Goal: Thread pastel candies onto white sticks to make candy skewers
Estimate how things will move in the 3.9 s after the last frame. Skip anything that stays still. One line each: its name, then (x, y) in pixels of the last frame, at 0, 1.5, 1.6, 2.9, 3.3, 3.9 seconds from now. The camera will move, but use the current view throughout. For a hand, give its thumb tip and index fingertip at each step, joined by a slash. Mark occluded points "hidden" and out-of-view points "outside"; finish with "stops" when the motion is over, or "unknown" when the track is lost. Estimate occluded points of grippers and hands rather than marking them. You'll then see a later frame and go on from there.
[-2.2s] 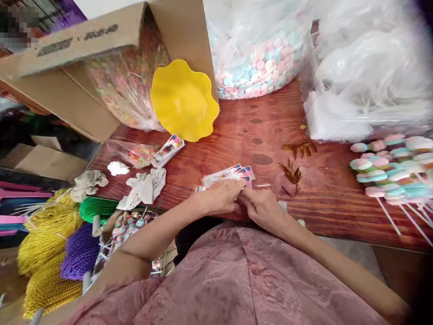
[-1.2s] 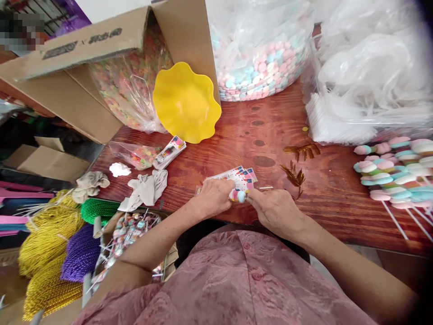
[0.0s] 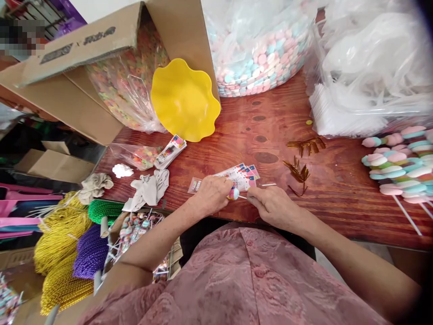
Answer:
blue and pink candy skewer: (233, 193) (231, 187) (229, 187) hidden (233, 190) (244, 182)
clear printed candy wrapper: (213, 190) (212, 184) (211, 184) (206, 179) (229, 192) (242, 191)
left hand: (226, 192)/(227, 190) (223, 187)/(222, 184) (223, 187)/(222, 184) (232, 186)/(233, 184) (242, 183)/(239, 192) (244, 171)/(251, 168)
right hand: (249, 197)/(250, 203) (247, 193)/(248, 198) (244, 194)/(245, 199) (242, 187)/(239, 191) (254, 178)/(246, 182) (250, 174)/(246, 176)

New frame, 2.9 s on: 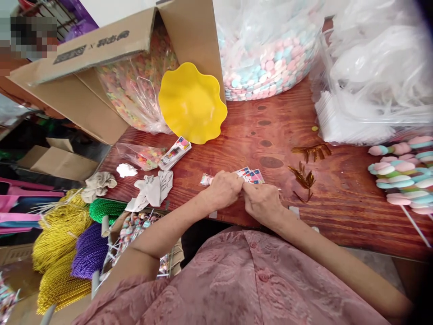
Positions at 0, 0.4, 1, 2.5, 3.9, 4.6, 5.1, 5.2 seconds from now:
blue and pink candy skewer: hidden (239, 194) (251, 186) (236, 218) (247, 206) (248, 206) (260, 206) (260, 205)
clear printed candy wrapper: (211, 181) (235, 195) (249, 195) (230, 222) (244, 213) (244, 213) (253, 215) hidden
gold twist tie: hidden hidden hidden hidden (309, 183) (314, 187) (267, 192) (261, 191)
left hand: (237, 189)/(238, 188) (250, 187)/(245, 196) (252, 175)/(258, 173) (257, 207)/(248, 215) (259, 193)/(253, 198) (260, 192)/(255, 197) (273, 194)/(270, 205) (268, 197)/(267, 206)
right hand: (248, 191)/(244, 195) (261, 182)/(252, 187) (257, 178)/(253, 180) (266, 211)/(252, 207) (317, 190)/(315, 196) (316, 195)/(318, 202) (276, 199)/(265, 195) (276, 199)/(263, 195)

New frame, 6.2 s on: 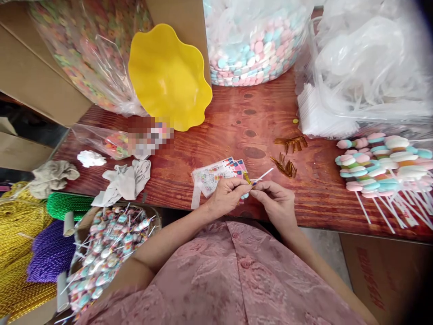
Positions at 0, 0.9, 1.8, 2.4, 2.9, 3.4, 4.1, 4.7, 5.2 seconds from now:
blue and pink candy skewer: (244, 195) (256, 195) (246, 192) (235, 226) (244, 188) (259, 147) (246, 192) hidden hidden
clear printed candy wrapper: hidden hidden hidden (226, 225) (243, 184) (262, 139) (251, 192) hidden hidden
gold twist tie: (249, 183) (263, 183) (250, 184) (259, 229) (255, 201) (250, 173) hidden hidden hidden
gold twist tie: (247, 178) (299, 167) (301, 173) stops
clear printed candy wrapper: hidden hidden hidden hidden hidden (206, 140) (206, 140) (186, 131) (189, 138)
left hand: (253, 187)/(250, 197) (267, 187)/(260, 196) (251, 188)/(247, 200) (263, 241)/(253, 235) (264, 198)/(257, 203) (240, 158)/(247, 151) (212, 197)/(225, 196) (75, 270)/(81, 271) (180, 161)/(179, 162)
right hand: (252, 192)/(255, 194) (315, 174)/(324, 172) (252, 193)/(253, 197) (267, 230)/(252, 229) (257, 194)/(258, 199) (257, 180)/(251, 184) (224, 184)/(223, 201) (192, 135)/(190, 134) (209, 150)/(206, 152)

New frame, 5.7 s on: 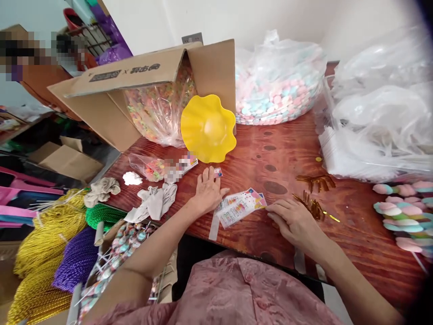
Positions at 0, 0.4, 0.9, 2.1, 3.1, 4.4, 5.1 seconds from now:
clear printed candy wrapper: (214, 174) (213, 176) (241, 208) (262, 219) (286, 226) (283, 230) (276, 222)
left hand: (225, 186)/(217, 178) (208, 177)/(217, 179) (239, 200)/(234, 208) (265, 226)/(259, 227) (270, 226)/(268, 231) (270, 227)/(266, 231) (271, 228)/(266, 226)
right hand: (270, 212)/(265, 213) (264, 222)/(258, 225) (254, 213)/(248, 202) (276, 224)/(266, 225) (292, 236)/(289, 231) (329, 234)/(322, 237) unknown

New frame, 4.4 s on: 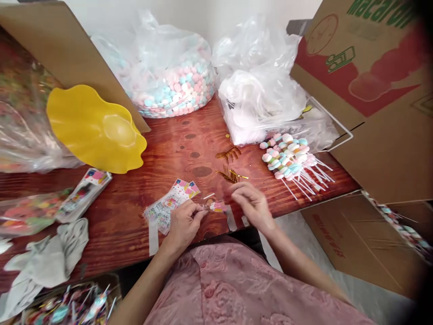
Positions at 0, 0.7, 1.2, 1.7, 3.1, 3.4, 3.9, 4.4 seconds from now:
white and orange candy skewer: hidden hidden (244, 201) (239, 202) (242, 210) (242, 210) (244, 207) (249, 211)
left hand: (205, 209)/(204, 215) (205, 210)/(201, 211) (204, 209)/(206, 210) (206, 212)/(206, 214) (207, 213)/(210, 213) (208, 213)/(211, 214) (211, 212)/(214, 211) (211, 213)/(212, 217)

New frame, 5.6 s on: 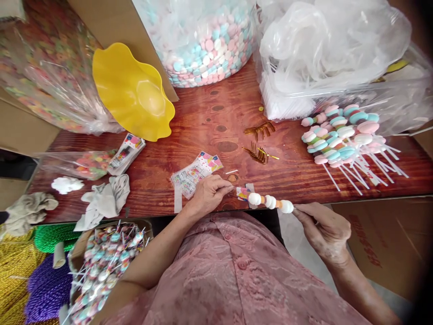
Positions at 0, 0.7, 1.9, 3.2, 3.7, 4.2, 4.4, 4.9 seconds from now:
clear printed candy wrapper: (239, 192) (241, 195) (225, 187) hidden (214, 190) (215, 192) (208, 192) (216, 195)
white and orange candy skewer: (271, 202) (263, 200) (235, 188) (226, 189) (220, 187) (218, 191) (217, 187) (217, 194)
left hand: (231, 187)/(233, 191) (232, 190)/(234, 192) (232, 193)/(226, 184) (234, 201)/(238, 174) (219, 198)/(215, 194) (223, 199)/(216, 193) (220, 207)/(213, 200) (229, 205)/(223, 197)
right hand: (295, 212)/(293, 211) (288, 209)/(288, 207) (263, 193)/(257, 193) (238, 185)/(236, 188) (240, 181)/(235, 186) (233, 190)/(231, 192) (233, 177)/(233, 182) (223, 191)/(221, 189)

